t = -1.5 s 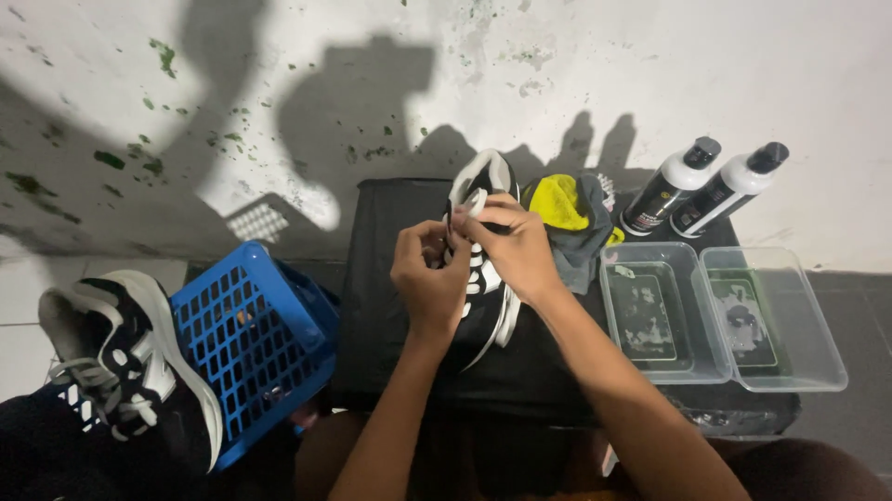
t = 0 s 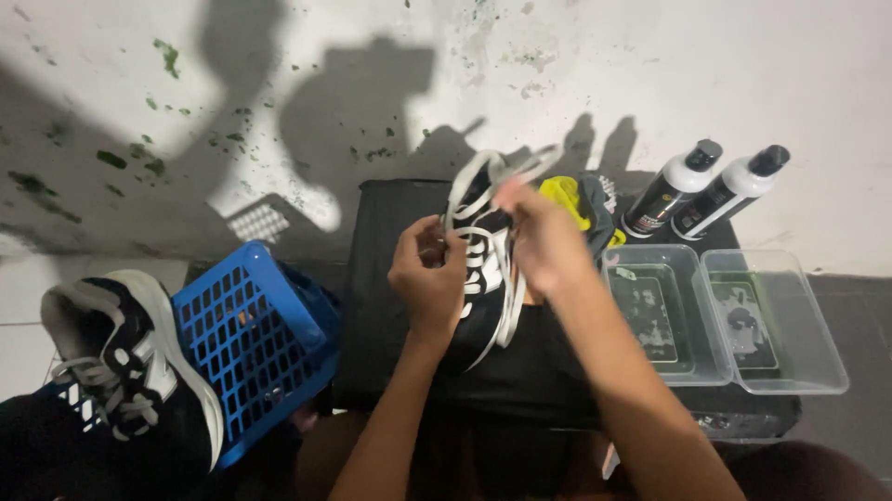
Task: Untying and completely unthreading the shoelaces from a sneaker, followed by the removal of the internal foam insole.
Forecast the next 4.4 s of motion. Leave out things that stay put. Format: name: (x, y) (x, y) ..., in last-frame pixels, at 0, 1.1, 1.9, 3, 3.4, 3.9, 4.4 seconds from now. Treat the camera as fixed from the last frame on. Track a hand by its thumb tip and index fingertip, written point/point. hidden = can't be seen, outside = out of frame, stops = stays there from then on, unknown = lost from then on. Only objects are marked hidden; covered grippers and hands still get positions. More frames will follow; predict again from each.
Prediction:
white shoelace: (477, 245) (470, 251) (473, 251) (470, 253) (476, 250) (464, 270) (470, 262)
left hand: (448, 237)/(435, 223) (454, 225)/(452, 231) (429, 229)/(433, 250) (440, 227)/(442, 248) (445, 210)/(436, 206) (452, 263)/(446, 274) (461, 227)/(456, 250)
right hand: (509, 190)/(501, 193) (432, 301)/(496, 223) (441, 290)/(507, 226) (440, 288)/(504, 226) (454, 280)/(510, 217) (474, 219)/(483, 227) (470, 224)/(475, 230)

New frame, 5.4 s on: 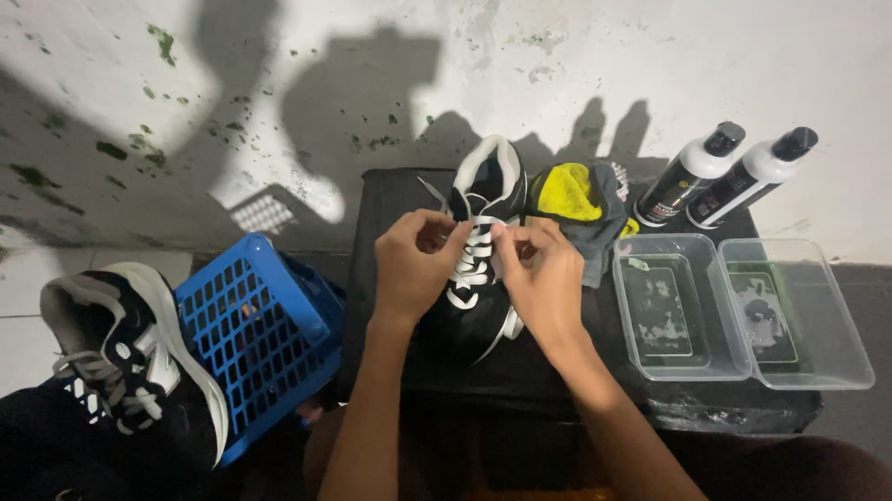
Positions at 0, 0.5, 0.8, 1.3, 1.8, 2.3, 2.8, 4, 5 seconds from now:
left hand: (471, 228)/(454, 229) (458, 231)/(455, 235) (458, 242)/(460, 253) (462, 229)/(456, 230) (453, 245)/(451, 254) (463, 238)/(455, 231) (439, 232)/(439, 234) (427, 230)/(421, 223) (449, 231)/(447, 230)
right hand: (496, 229)/(499, 242) (488, 240)/(487, 246) (488, 260)/(490, 267) (484, 245)/(501, 253) (513, 247)/(506, 257) (470, 236)/(492, 237) (461, 217)/(475, 227) (461, 222)/(463, 231) (457, 216)/(458, 224)

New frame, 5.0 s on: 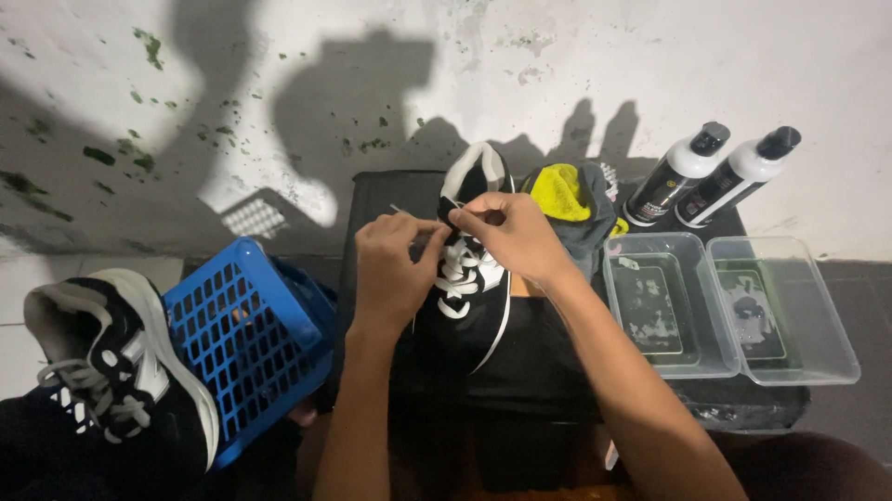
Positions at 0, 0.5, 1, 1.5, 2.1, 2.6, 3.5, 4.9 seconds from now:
white shoelace: (459, 266) (451, 260) (456, 269) (466, 275) (477, 274) (478, 278) (481, 293) (474, 281)
left hand: (444, 230)/(443, 230) (316, 208)/(315, 209) (411, 225)/(416, 237) (468, 229)/(440, 197) (454, 226)/(469, 222) (485, 233)/(473, 229) (483, 225)/(484, 236) (473, 220)/(473, 229)
right hand: (452, 216)/(453, 224) (456, 217)/(454, 223) (453, 213)/(454, 220) (482, 245)/(486, 253) (505, 276)/(513, 284) (505, 265)/(503, 277) (517, 323)/(526, 341) (525, 254)/(531, 261)

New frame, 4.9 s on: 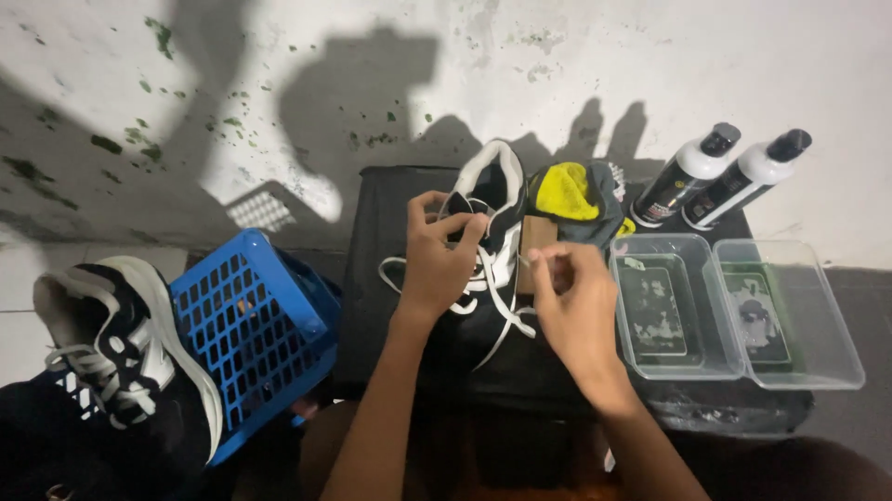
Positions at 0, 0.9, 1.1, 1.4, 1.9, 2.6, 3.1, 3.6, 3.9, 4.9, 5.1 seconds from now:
left hand: (486, 218)/(485, 227) (487, 279)/(479, 262) (475, 273)/(475, 254) (493, 266)/(469, 241) (492, 265)/(449, 232) (490, 265)/(442, 235) (496, 264)/(439, 239) (497, 266)/(435, 237) (499, 264)/(452, 241) (467, 246)/(452, 267) (460, 257)/(457, 275)
right hand: (537, 253)/(542, 260) (502, 264)/(500, 259) (494, 279)/(491, 279) (510, 252)/(507, 264) (512, 303)/(517, 317) (511, 294)/(530, 324) (489, 342)/(503, 351) (500, 274)/(508, 283) (546, 371)/(591, 388) (481, 235)/(505, 224) (476, 234)/(513, 222)

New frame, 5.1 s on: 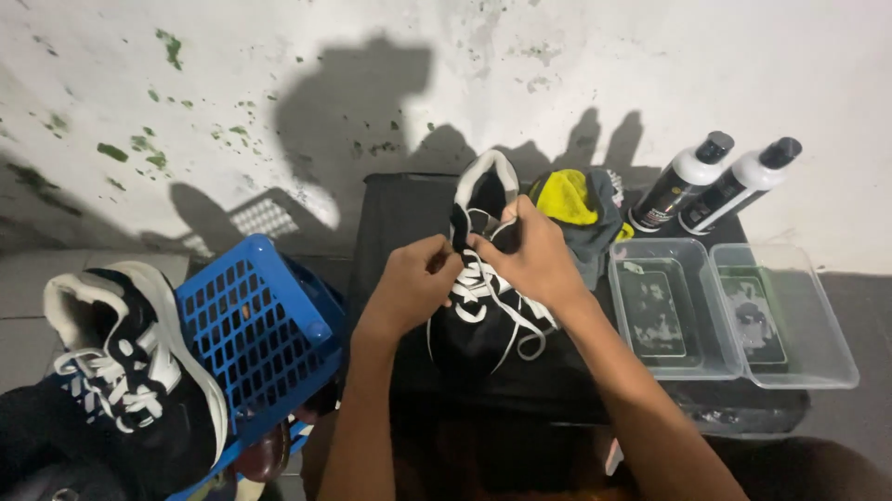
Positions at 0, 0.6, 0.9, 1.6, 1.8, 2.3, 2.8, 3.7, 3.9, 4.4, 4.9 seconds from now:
left hand: (457, 262)/(455, 280) (457, 264)/(449, 285) (459, 265)/(434, 292) (469, 252)/(447, 282) (459, 279)/(437, 317) (456, 266)/(446, 289) (453, 249)/(416, 229) (402, 229)/(356, 204) (460, 266)/(447, 267) (424, 238)/(411, 232) (467, 278)/(443, 284)
right hand: (473, 240)/(508, 228) (472, 238)/(503, 231) (472, 236)/(501, 229) (472, 237)/(503, 227) (476, 236)/(506, 228) (473, 236)/(502, 229) (470, 239)/(502, 231) (491, 258)/(509, 227) (487, 286)/(495, 269) (505, 253)/(510, 238) (467, 280)/(490, 285)

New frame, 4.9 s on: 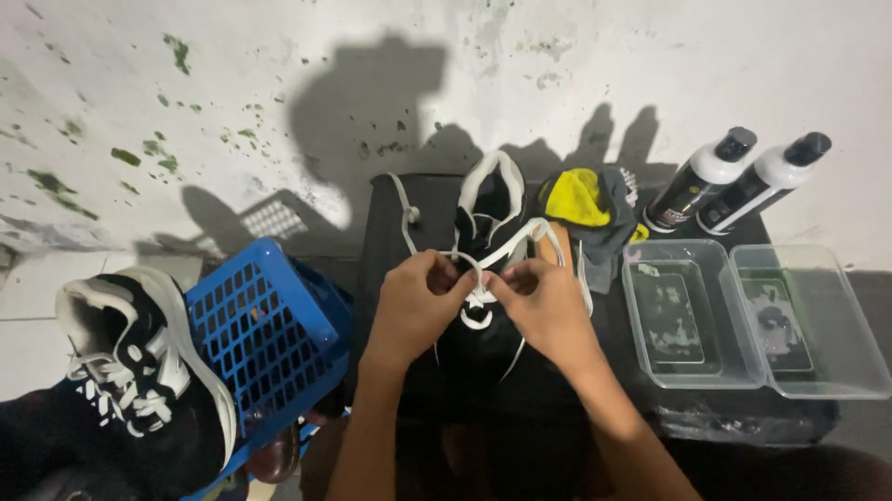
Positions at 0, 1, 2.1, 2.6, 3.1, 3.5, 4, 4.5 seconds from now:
black and white sneaker: (484, 266) (479, 285) (481, 263) stops
white shoelace: (478, 285) (486, 303) (478, 280) (476, 280) (477, 283) (475, 282) stops
left hand: (479, 276)/(454, 282) (472, 308)/(465, 313) (444, 278)/(449, 279) (442, 264)/(452, 269) (457, 266)/(451, 283) (447, 260)/(432, 288) (415, 256)/(415, 278) (406, 251)/(388, 285)
right hand: (479, 279)/(502, 283) (484, 296)/(495, 296) (529, 261)/(524, 266) (524, 260)/(525, 274) (488, 272)/(494, 286) (515, 243)/(517, 277) (540, 247)/(536, 268) (553, 245)/(553, 264)

